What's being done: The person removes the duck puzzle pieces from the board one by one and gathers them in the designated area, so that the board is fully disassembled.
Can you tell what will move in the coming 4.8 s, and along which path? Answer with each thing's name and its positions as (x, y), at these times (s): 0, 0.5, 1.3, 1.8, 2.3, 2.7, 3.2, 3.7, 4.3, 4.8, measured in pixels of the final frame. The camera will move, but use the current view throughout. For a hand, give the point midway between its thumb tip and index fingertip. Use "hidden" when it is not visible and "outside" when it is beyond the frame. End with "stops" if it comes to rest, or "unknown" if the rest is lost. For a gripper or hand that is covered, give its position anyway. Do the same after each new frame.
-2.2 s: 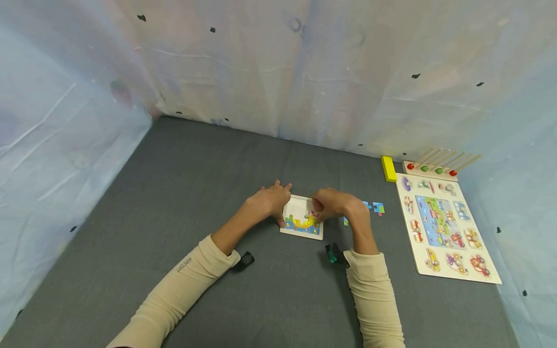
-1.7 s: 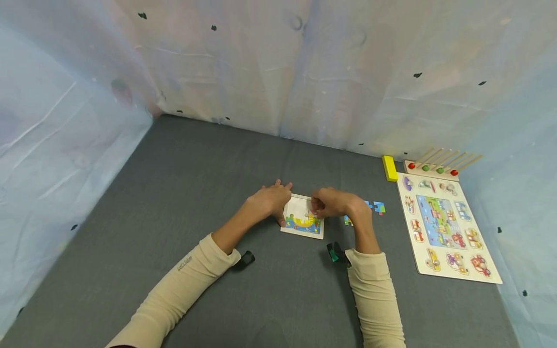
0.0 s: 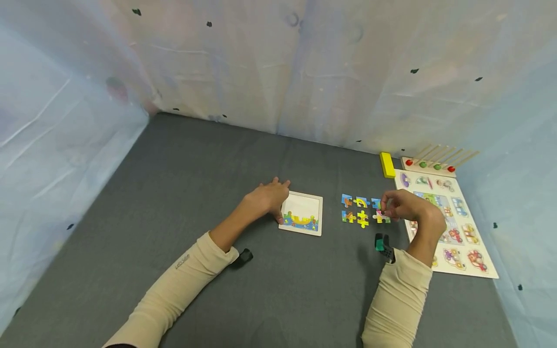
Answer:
right hand: (381, 214) (378, 219) (382, 225) (365, 211) (323, 202) (303, 206) (289, 218) stops

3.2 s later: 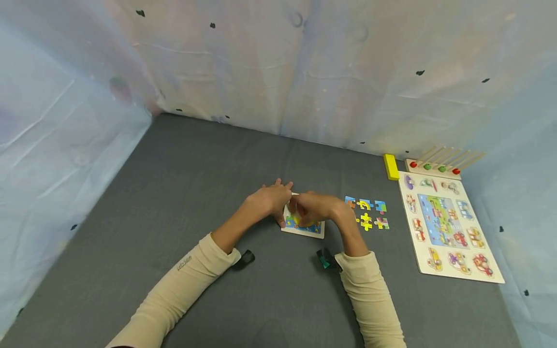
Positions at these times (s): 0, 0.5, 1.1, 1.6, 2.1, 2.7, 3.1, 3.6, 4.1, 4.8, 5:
blue and green corner jigsaw piece: (290, 221) (290, 221) (290, 221) (292, 221) (337, 220) (351, 234) stops
yellow and blue edge jigsaw piece: (301, 227) (301, 227) (301, 227) (301, 227) (301, 227) (301, 227) (301, 227) (301, 227) (302, 224) (302, 221) (311, 220)
right hand: (291, 220) (292, 222) (292, 223) (290, 222) (335, 215) (356, 229) (343, 218) (306, 223) (303, 226) (305, 221) (314, 220)

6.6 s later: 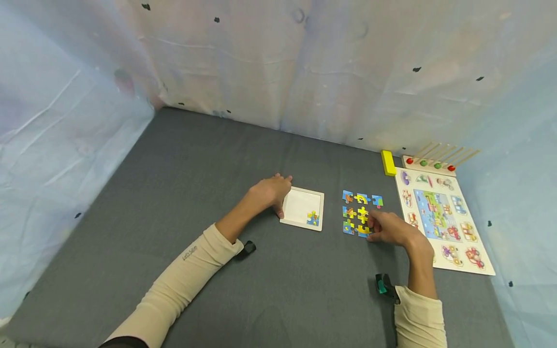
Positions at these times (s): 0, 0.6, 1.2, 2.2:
right hand: (365, 235) (347, 222) (311, 221) (315, 214)

